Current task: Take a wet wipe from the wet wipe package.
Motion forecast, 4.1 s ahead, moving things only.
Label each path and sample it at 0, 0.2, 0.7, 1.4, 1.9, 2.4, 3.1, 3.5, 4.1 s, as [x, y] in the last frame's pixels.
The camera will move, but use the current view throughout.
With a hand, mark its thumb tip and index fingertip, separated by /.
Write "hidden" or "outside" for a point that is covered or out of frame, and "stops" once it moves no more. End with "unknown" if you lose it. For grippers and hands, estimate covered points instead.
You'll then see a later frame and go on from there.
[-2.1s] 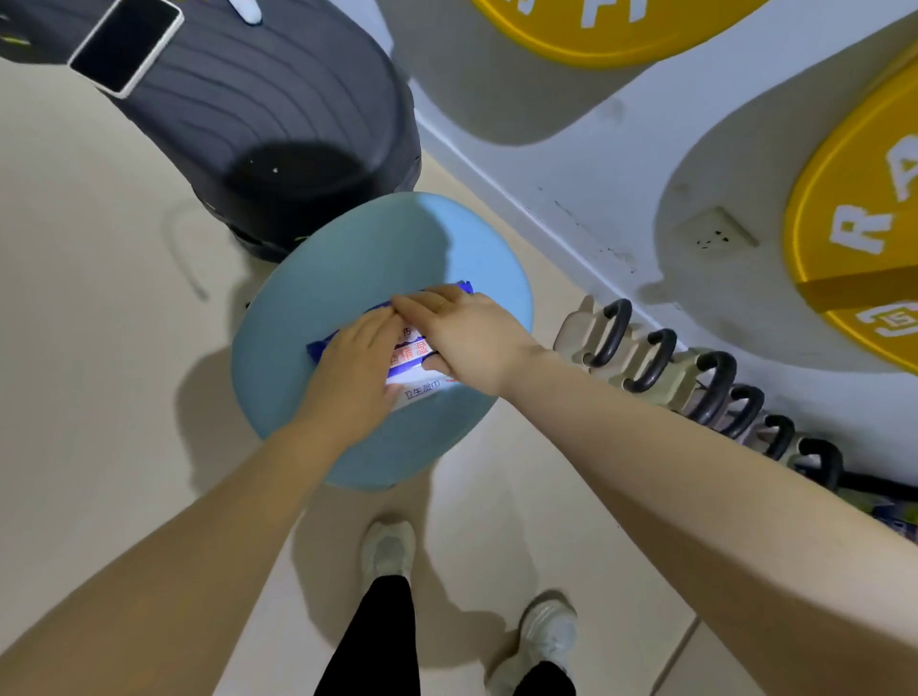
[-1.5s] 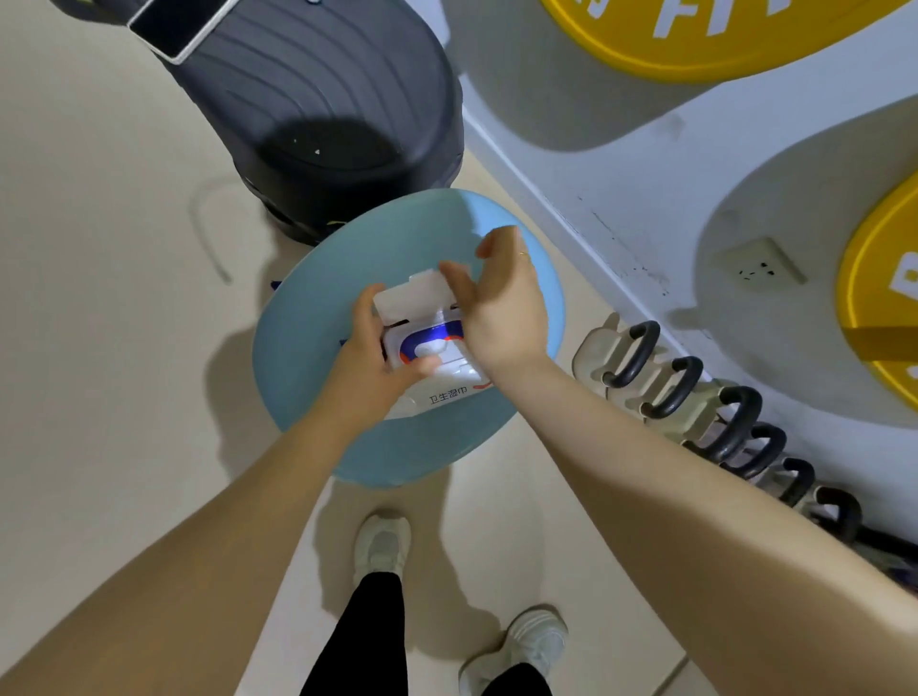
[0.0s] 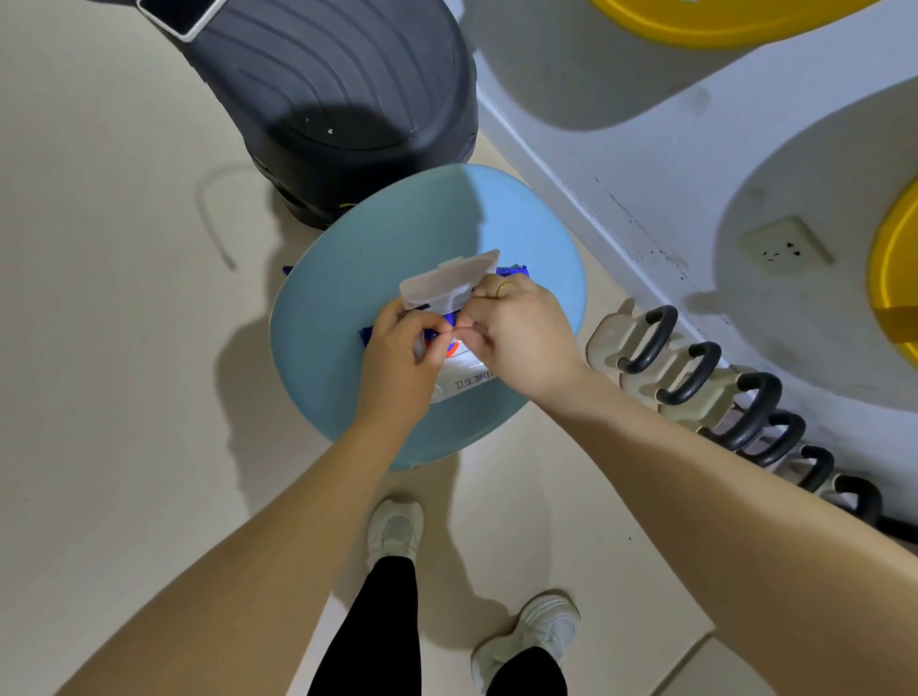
white wet wipe: hidden hidden hidden hidden [497, 299] [568, 348] [551, 384] [530, 396] [510, 387]
left hand: [447, 331]/[448, 328] [449, 338]/[442, 330] [441, 347]/[433, 331] [442, 339]/[441, 340] [447, 339]/[456, 344] [457, 382]/[463, 343] [531, 339]/[555, 359] [523, 353]/[537, 371] [497, 352]/[511, 366]
right hand: [463, 324]/[470, 327] [479, 328]/[479, 335] [452, 332]/[450, 330] [444, 325]/[453, 327] [528, 253]/[522, 279] [582, 292]/[573, 296] [545, 344]/[539, 349] [530, 360]/[538, 358] [515, 365]/[523, 371]

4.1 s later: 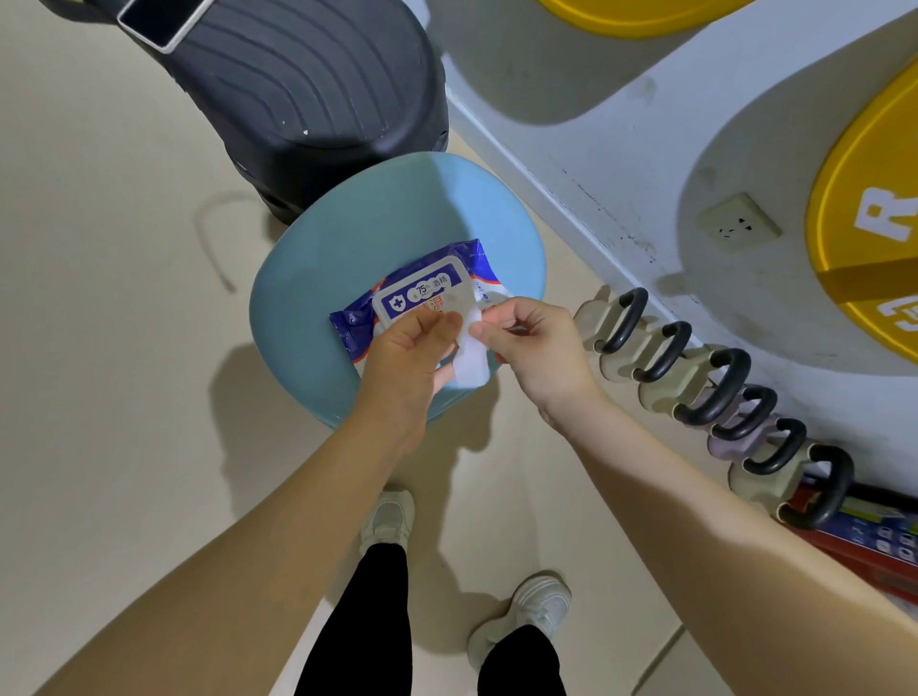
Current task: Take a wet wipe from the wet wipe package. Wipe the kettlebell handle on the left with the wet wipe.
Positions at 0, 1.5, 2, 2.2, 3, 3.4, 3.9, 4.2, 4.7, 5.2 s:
white wet wipe: [468, 344] [502, 322] [519, 321] [548, 316] [662, 366] [647, 331] [627, 333] [625, 327] [620, 332] [606, 337]
left hand: [454, 313]/[465, 322] [439, 325]/[445, 339] [411, 297]/[412, 296] [458, 294]/[464, 250] [671, 350]/[668, 352] [635, 302]/[633, 307] [624, 317]/[625, 315] [618, 314]/[629, 318] [604, 311]/[612, 314] [598, 308]/[612, 320]
right hand: [474, 326]/[478, 328] [553, 321]/[547, 314] [556, 313]/[543, 302] [561, 306]/[537, 285] [665, 364]/[647, 359] [665, 328]/[657, 324] [637, 332]/[623, 339] [628, 321]/[619, 331] [610, 331]/[617, 328] [603, 337]/[611, 343]

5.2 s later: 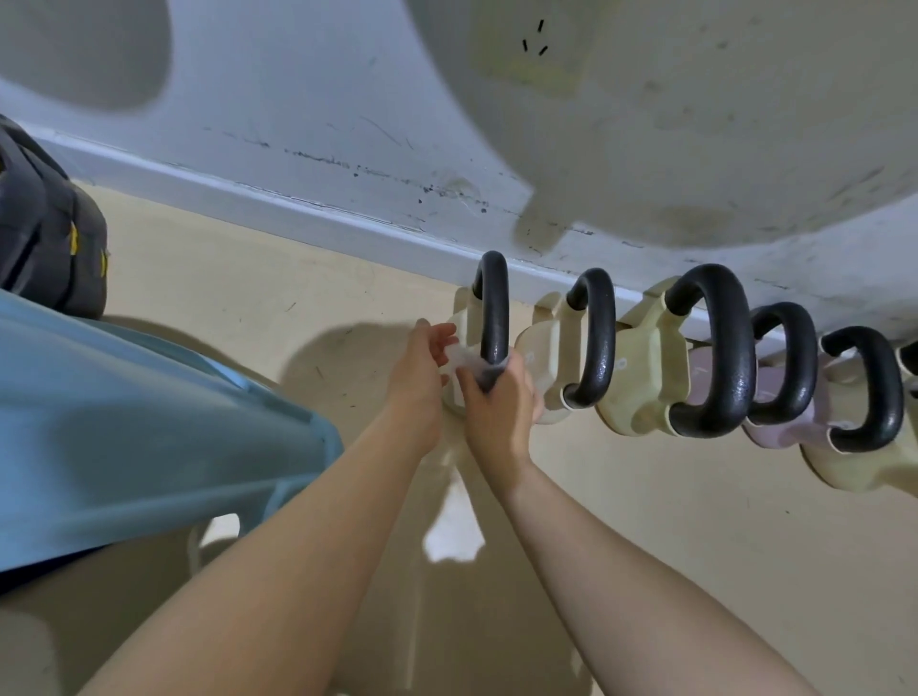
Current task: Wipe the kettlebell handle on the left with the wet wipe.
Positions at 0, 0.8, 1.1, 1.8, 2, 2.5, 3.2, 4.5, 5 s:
white wet wipe: [470, 364] [475, 357] [468, 382] [475, 324] [478, 345] [477, 313] [480, 269] [489, 360] [490, 376]
left hand: [427, 322]/[462, 330] [429, 318]/[472, 340] [415, 307]/[456, 321] [410, 304]/[458, 310] [414, 314]/[462, 319] [432, 300]/[474, 312] [437, 268]/[515, 311] [467, 277]/[495, 293] [513, 303]/[502, 312]
right hand: [470, 367]/[482, 370] [474, 369]/[475, 349] [479, 378]/[489, 370] [466, 317]/[465, 327] [468, 334]/[477, 335] [481, 295]/[494, 260] [472, 252]/[472, 264] [470, 344]/[489, 370] [478, 364]/[484, 376]

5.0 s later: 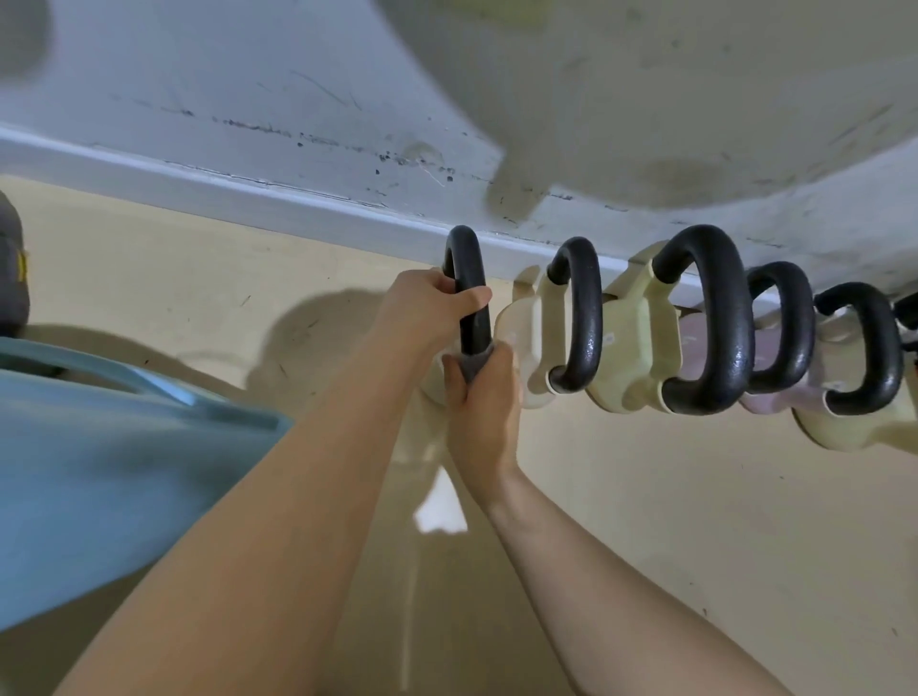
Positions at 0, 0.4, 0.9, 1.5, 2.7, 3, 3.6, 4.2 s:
white wet wipe: [468, 366] [568, 449] [597, 373] [587, 381] [545, 353] [549, 369] [602, 313] [580, 349]
left hand: [487, 284]/[476, 294] [479, 282]/[484, 247] [580, 354]/[573, 348] [579, 354]/[571, 346] [543, 278]/[578, 319] [531, 281]/[553, 311] [551, 311]/[594, 353] [528, 301]/[566, 317]
right hand: [454, 354]/[461, 368] [579, 420]/[548, 421] [595, 370]/[572, 360] [585, 395]/[566, 350] [586, 389]/[557, 364] [598, 378]/[574, 367] [608, 326]/[588, 298] [578, 347]/[580, 331]

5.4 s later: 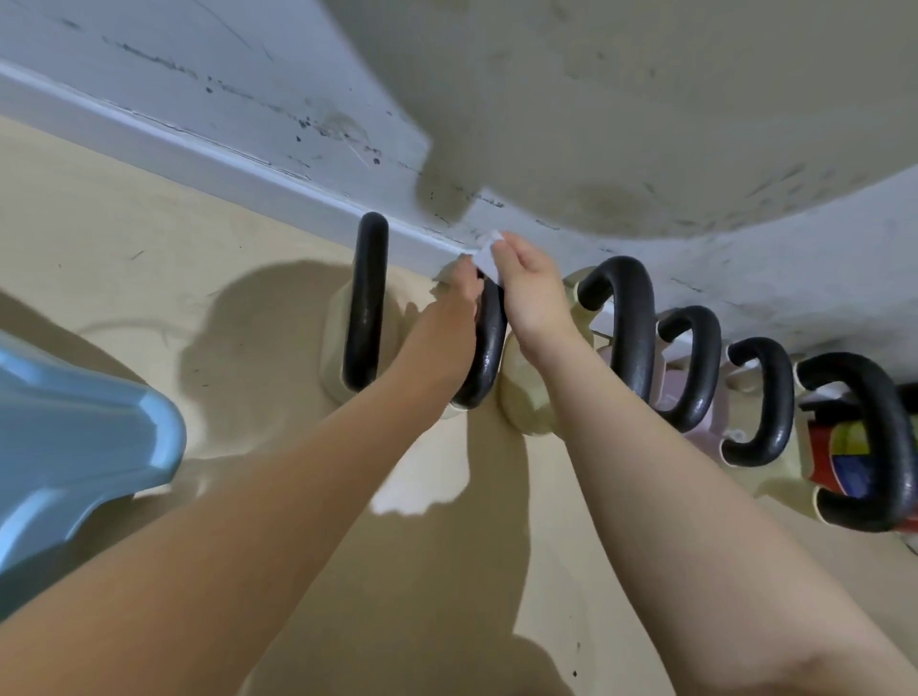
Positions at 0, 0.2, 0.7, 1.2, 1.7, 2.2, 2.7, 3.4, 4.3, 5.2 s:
white wet wipe: [488, 255] [468, 295] [465, 291] [478, 260] [511, 255] [483, 328] [466, 383] [485, 435] [618, 450] [656, 415]
left hand: [473, 248]/[512, 290] [440, 260]/[481, 303] [435, 276]/[474, 337] [483, 344]/[486, 349] [491, 352]/[486, 352] [467, 368]/[462, 325] [434, 332]/[458, 368] [445, 338]/[470, 382] [624, 414]/[606, 393] [623, 413]/[612, 403]
right hand: [496, 246]/[473, 258] [476, 278]/[493, 301] [466, 275]/[494, 292] [491, 252]/[474, 235] [510, 245]/[480, 268] [486, 318]/[460, 316] [449, 386]/[470, 371] [491, 423]/[468, 397] [620, 454]/[603, 436] [630, 444]/[611, 423]

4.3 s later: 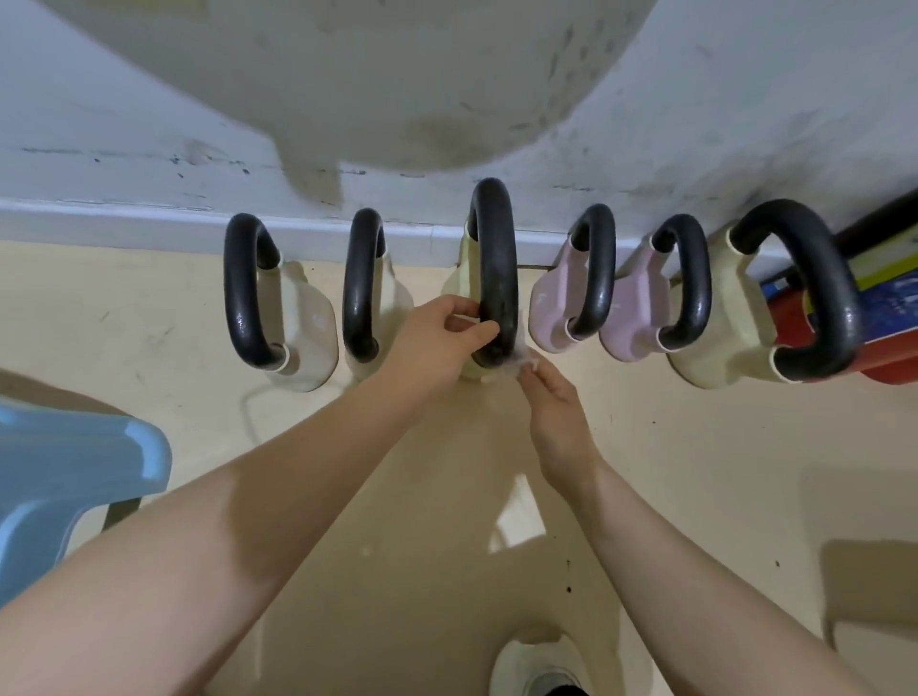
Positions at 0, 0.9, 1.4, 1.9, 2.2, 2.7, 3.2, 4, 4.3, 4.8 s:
white wet wipe: [514, 359] [519, 312] [480, 339] [487, 318] [490, 318] [489, 335] [505, 276] [489, 269] [484, 261] [488, 285]
left hand: [495, 321]/[485, 310] [495, 321]/[490, 316] [418, 344]/[439, 340] [414, 353]/[437, 357] [421, 362]/[441, 367] [436, 348]/[466, 371] [464, 282]/[499, 281] [445, 273]/[494, 279] [419, 264]/[490, 289] [415, 206]/[479, 252]
right hand: [520, 363]/[493, 349] [503, 346]/[480, 332] [493, 371]/[498, 365] [456, 371]/[503, 334] [490, 379]/[482, 335] [489, 396]/[477, 341] [491, 309]/[516, 253] [488, 312]/[475, 265] [485, 299]/[474, 286] [489, 347]/[482, 346]

